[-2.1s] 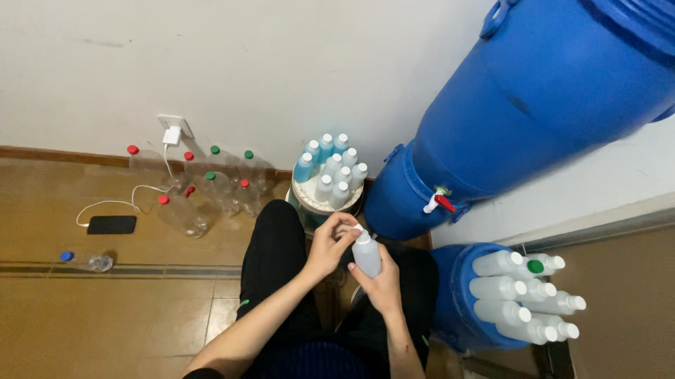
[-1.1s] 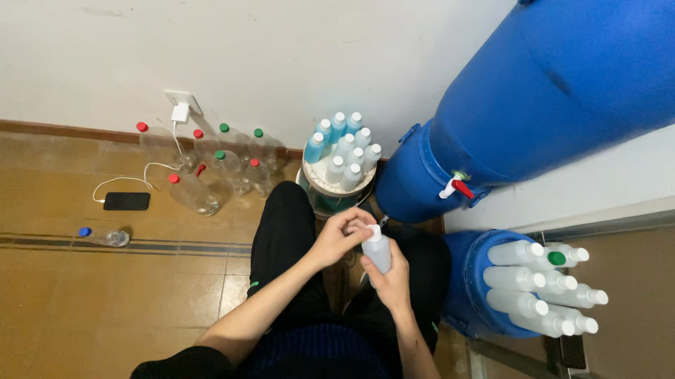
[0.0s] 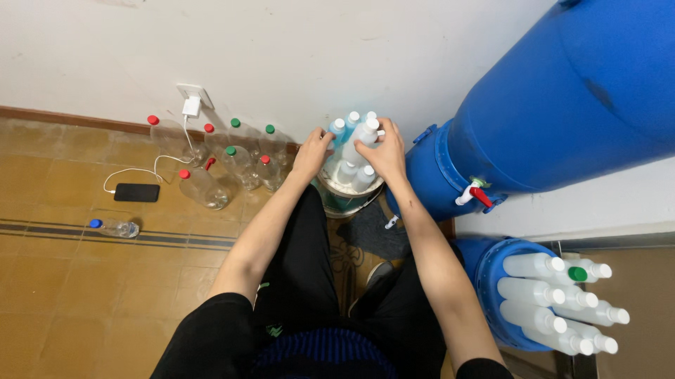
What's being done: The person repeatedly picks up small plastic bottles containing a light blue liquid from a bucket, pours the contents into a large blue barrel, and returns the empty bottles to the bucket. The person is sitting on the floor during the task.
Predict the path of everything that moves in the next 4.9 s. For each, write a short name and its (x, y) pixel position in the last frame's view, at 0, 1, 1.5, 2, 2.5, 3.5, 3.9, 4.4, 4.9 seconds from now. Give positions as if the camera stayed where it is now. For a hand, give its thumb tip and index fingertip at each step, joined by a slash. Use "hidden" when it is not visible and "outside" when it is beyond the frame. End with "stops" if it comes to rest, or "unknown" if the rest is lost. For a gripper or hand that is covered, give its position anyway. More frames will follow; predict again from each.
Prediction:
small translucent plastic bottle: (361, 141) (340, 163) (348, 153) stops
small translucent plastic bottle: (333, 135) (318, 163) (349, 192) (400, 249) (430, 269) outside outside outside outside
white screw cap: (372, 124) (342, 154) (351, 144) stops
white screw cap: (339, 123) (304, 153) (333, 175) (400, 232) (445, 253) outside outside outside outside
left hand: (331, 153)/(331, 139) (313, 160)/(308, 148) (338, 181)/(339, 167) (408, 239)/(400, 219) (430, 255)/(435, 256) outside outside outside outside
right hand: (357, 144)/(370, 124) (336, 164)/(348, 154) (372, 183)/(367, 163) (374, 252)/(392, 225) (397, 261)/(416, 237) outside outside outside outside

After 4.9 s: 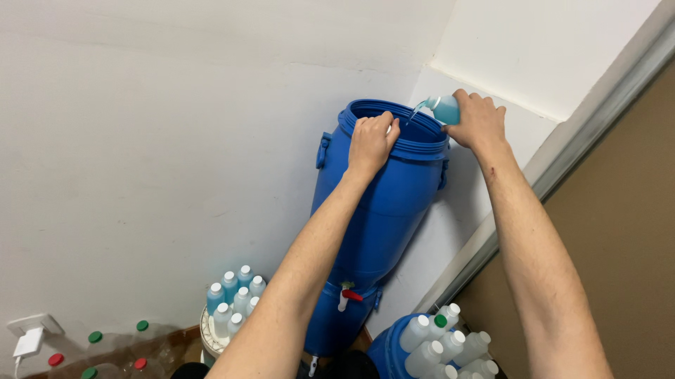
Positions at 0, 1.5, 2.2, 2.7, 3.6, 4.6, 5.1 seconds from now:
right hand: (450, 126)/(457, 103) (458, 124)/(461, 98) (460, 125)/(462, 100) (459, 126)/(462, 101) (457, 125)/(457, 101) (463, 122)/(462, 98) (463, 122)/(461, 99)

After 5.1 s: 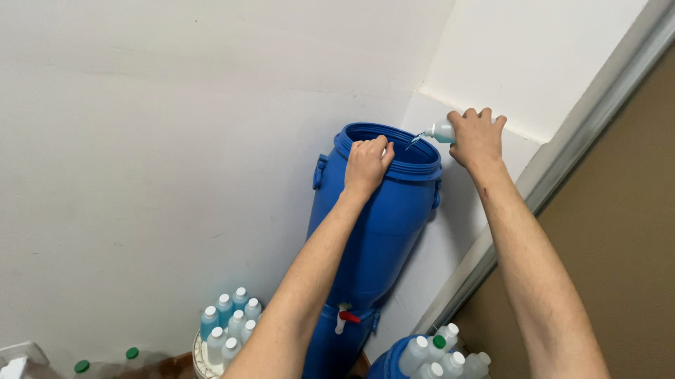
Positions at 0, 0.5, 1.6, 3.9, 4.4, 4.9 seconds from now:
small translucent plastic bottle: (448, 132) (448, 131) (388, 214) outside outside outside
white screw cap: (384, 152) (384, 151) (365, 185) outside outside (252, 369)
left hand: (393, 146)/(385, 153) (393, 146)/(384, 154) (380, 174)/(366, 174) outside/(228, 378) outside (248, 372)/(256, 360)
right hand: (457, 146)/(453, 125) (462, 144)/(449, 122) (372, 231)/(389, 200) unknown

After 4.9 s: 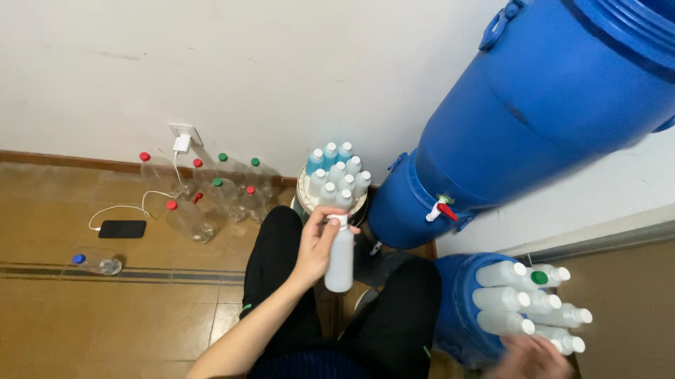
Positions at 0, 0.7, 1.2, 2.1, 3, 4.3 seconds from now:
small translucent plastic bottle: (340, 258) (350, 258) (344, 260) (378, 166) (365, 147) (359, 151)
small translucent plastic bottle: (345, 155) (345, 155) (345, 155) hidden (353, 132) (367, 225)
white screw cap: (340, 219) (339, 228) (330, 227) (396, 154) (376, 137) (362, 143)
white screw cap: (347, 146) (347, 146) (347, 146) hidden (352, 121) (353, 214)
left hand: (336, 220)/(345, 213) (352, 235)/(345, 223) (343, 229)/(339, 211) (359, 149)/(362, 134) (349, 138)/(353, 126) (356, 230)/(357, 214)

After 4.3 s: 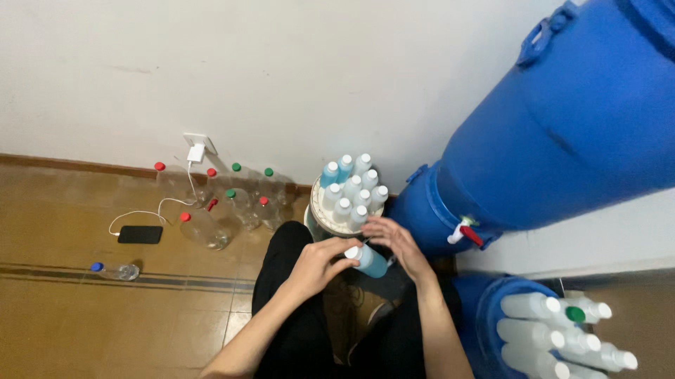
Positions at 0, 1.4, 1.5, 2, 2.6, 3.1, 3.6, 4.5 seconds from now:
small translucent plastic bottle: (369, 261) (430, 316) (433, 316) (452, 307) (542, 300) outside outside outside
white screw cap: (352, 253) (442, 305) (442, 299) (538, 141) outside outside outside outside
left hand: (358, 265)/(359, 247) (446, 314)/(437, 286) (451, 308)/(439, 277) (535, 129)/(540, 135) outside outside outside outside
right hand: (394, 227)/(377, 216) (396, 309)/(424, 281) (398, 308)/(426, 281) (430, 300)/(448, 275) (513, 291)/(532, 248) (639, 212)/(667, 181) outside outside

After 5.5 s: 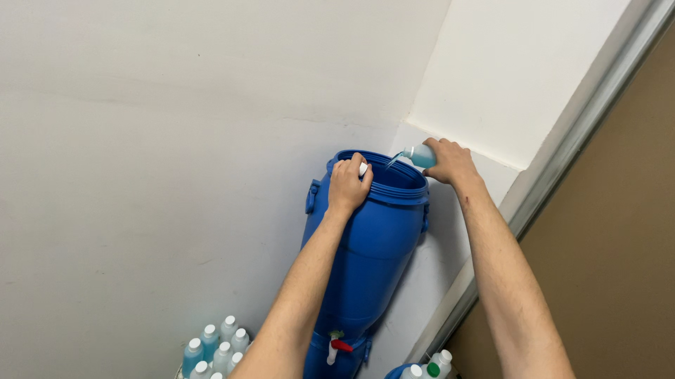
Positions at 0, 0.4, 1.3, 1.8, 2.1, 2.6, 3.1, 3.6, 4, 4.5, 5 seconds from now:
small translucent plastic bottle: (423, 156) (421, 154) (424, 156) (425, 154) (425, 155) (426, 157) (425, 153) (425, 151) (420, 153) (413, 159) (413, 197)
white screw cap: (363, 168) (363, 169) (364, 168) (364, 169) (364, 169) (363, 169) (364, 169) (363, 169) (363, 170) (361, 168) (322, 224)
left hand: (370, 166)/(363, 169) (370, 166)/(364, 169) (371, 166)/(365, 169) (370, 166)/(365, 169) (370, 166)/(365, 170) (370, 166)/(364, 170) (370, 166)/(364, 170) (370, 167)/(364, 171) (369, 167)/(363, 171) (368, 166)/(362, 169) (328, 229)/(330, 222)
right hand: (425, 171)/(427, 149) (423, 169)/(426, 147) (428, 170)/(429, 148) (431, 168)/(430, 146) (433, 170)/(429, 147) (439, 168)/(426, 149) (441, 165)/(426, 146) (444, 162)/(426, 145) (441, 161)/(421, 146) (430, 154)/(411, 151) (409, 218)/(418, 189)

